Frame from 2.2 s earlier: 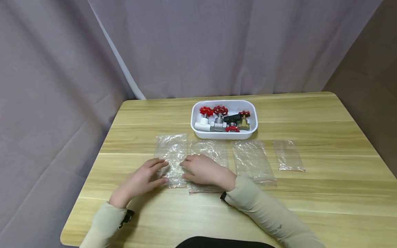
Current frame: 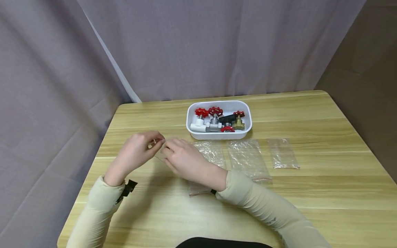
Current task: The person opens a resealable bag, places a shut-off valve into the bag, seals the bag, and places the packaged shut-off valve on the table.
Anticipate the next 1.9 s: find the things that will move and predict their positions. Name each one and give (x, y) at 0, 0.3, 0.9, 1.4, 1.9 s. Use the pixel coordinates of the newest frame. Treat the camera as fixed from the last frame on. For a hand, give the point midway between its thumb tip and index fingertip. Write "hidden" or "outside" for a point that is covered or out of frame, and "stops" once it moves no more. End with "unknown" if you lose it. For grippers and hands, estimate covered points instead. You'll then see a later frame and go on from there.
clear resealable bag with red seal: (165, 151) (166, 148) (167, 144) stops
left hand: (171, 142) (173, 139) (167, 134) (161, 132) (165, 133)
right hand: (170, 155) (169, 153) (178, 154) (183, 158) (186, 154)

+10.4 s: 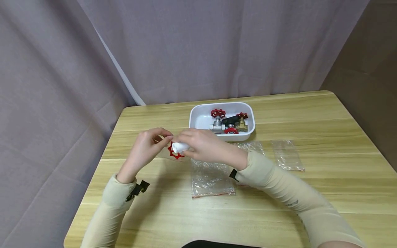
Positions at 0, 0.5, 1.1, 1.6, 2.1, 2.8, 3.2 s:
white shut-off valve with red handwheel: (178, 149) (180, 155) (181, 157) (181, 156) (181, 155) (183, 155) (185, 155)
right hand: (186, 148) (186, 155) (186, 159) (186, 155) (189, 155) (189, 152) (193, 147)

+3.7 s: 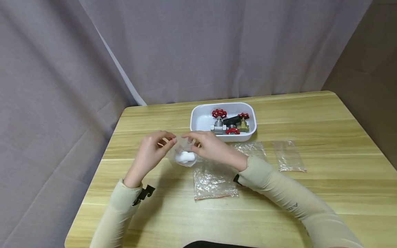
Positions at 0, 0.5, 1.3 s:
clear resealable bag with red seal: (184, 150) (181, 150) (175, 147)
white shut-off valve with red handwheel: (185, 156) (185, 158) (178, 152)
left hand: (183, 140) (183, 150) (168, 144)

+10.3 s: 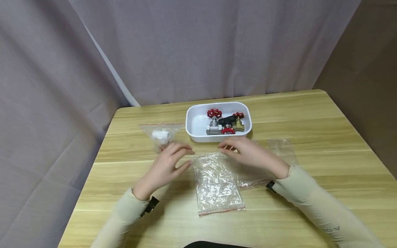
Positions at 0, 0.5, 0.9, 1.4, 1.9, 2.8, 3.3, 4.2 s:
clear resealable bag with red seal: (216, 183) (216, 183) (216, 183) (209, 171) (208, 166) (204, 148) (202, 148) (200, 147)
left hand: (200, 158) (223, 207) (222, 207) (216, 192) (213, 184) (207, 149) (209, 145) (191, 131)
right hand: (226, 150) (231, 199) (232, 201) (228, 188) (226, 180) (216, 146) (214, 151) (217, 166)

